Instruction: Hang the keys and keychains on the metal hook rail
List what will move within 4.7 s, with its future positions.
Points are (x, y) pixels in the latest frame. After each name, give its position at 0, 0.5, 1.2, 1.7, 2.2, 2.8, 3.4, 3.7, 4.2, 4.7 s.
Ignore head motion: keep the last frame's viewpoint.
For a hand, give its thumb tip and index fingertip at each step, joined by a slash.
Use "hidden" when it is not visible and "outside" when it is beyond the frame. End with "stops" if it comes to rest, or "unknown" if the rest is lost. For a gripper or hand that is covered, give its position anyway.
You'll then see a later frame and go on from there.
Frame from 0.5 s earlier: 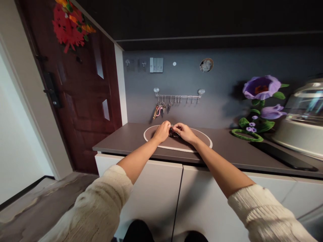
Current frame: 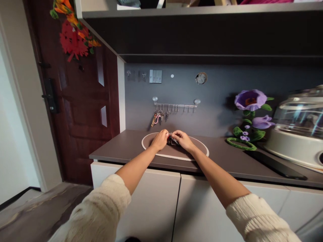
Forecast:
small black-headed key: (171, 138) (173, 130) (172, 114) stops
right hand: (172, 135)/(172, 136) (176, 126)/(176, 127) (175, 111)/(174, 112) (173, 111)/(172, 112) (173, 112)/(171, 113) (175, 118)/(173, 119) (171, 140)/(171, 141) (170, 144)/(169, 143) (172, 140)/(171, 142) (174, 137)/(173, 140)

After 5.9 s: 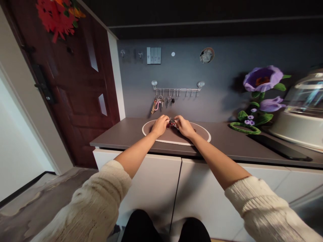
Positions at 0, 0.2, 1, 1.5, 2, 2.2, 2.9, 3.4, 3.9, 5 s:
small black-headed key: hidden hidden (173, 123) (176, 119) (180, 102) (178, 99) stops
right hand: (176, 121)/(174, 119) (175, 122)/(172, 120) (175, 120)/(175, 122) (179, 117)/(178, 119) (183, 101)/(183, 102) (181, 98)/(180, 99) (180, 98)/(178, 100) (181, 101)/(179, 102) (181, 103)/(179, 104) (180, 121)/(179, 122)

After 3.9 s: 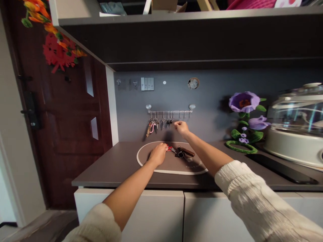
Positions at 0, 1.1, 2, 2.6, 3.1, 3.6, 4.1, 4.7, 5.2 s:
keys with red strap: (170, 149) (170, 149) (167, 148) (170, 146) (172, 147) (177, 146) (176, 145) (177, 141) (179, 129)
right hand: (175, 124)/(173, 125) (176, 143)/(175, 145) (171, 149)/(170, 149) (174, 142)/(173, 143) (173, 138)/(173, 139) (176, 136)/(176, 136) (175, 139)/(174, 134) (174, 135)/(174, 134) (176, 123)/(176, 123)

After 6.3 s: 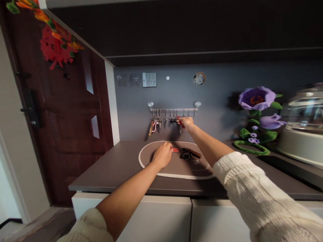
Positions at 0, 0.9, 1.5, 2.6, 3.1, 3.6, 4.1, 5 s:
keychain with brown strap and black key: (190, 153) (190, 153) (190, 153) (189, 154) (189, 153) (189, 156) (186, 155) (189, 145)
left hand: (171, 150)/(173, 150) (171, 150)/(172, 150) (178, 148)/(180, 149) (178, 147)/(179, 149) (177, 147)/(178, 148) (184, 146)/(184, 149) (181, 144)/(182, 148) (178, 144)/(179, 148)
right hand: (178, 119)/(178, 119) (182, 128)/(182, 126) (188, 147)/(187, 144) (189, 149)/(185, 148) (188, 144)/(186, 142) (187, 146)/(186, 145) (186, 148)/(185, 148) (192, 138)/(192, 140)

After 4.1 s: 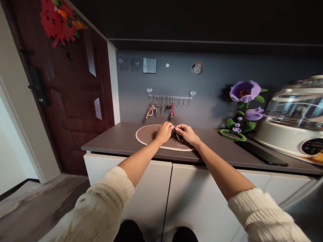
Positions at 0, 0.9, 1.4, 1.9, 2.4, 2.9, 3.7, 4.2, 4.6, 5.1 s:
keychain with brown strap and black key: (175, 133) (178, 126) (180, 120) (180, 114) (181, 111) (179, 113) stops
left hand: (172, 126)/(173, 129) (171, 126)/(171, 129) (171, 127)/(171, 131) (171, 128)/(171, 132) (171, 127)/(171, 132) (171, 128)/(171, 131) (169, 128)/(170, 131) (167, 130)/(169, 132) (168, 131)/(170, 133) (170, 131)/(170, 131)
right hand: (175, 128)/(175, 129) (182, 120)/(182, 123) (184, 110)/(185, 114) (182, 105)/(184, 107) (183, 104)/(183, 104) (181, 106)/(181, 107) (181, 119)/(181, 119) (177, 132)/(176, 131) (177, 134)/(175, 132) (177, 128)/(175, 128)

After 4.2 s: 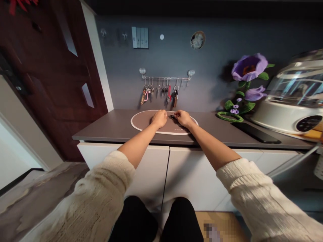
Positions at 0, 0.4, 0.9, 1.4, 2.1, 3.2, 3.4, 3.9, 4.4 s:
metal key ring with dark keys: (173, 117) (173, 116) (171, 114) (171, 113) (169, 115) (169, 114) (170, 115) (172, 111) (178, 107)
right hand: (175, 116)/(174, 116) (175, 118)/(173, 116) (174, 113)/(173, 113) (175, 109)/(173, 112) (172, 113)/(173, 117) (171, 111)/(171, 112) (172, 110)/(172, 112) (176, 108)/(176, 109) (180, 100)/(181, 101)

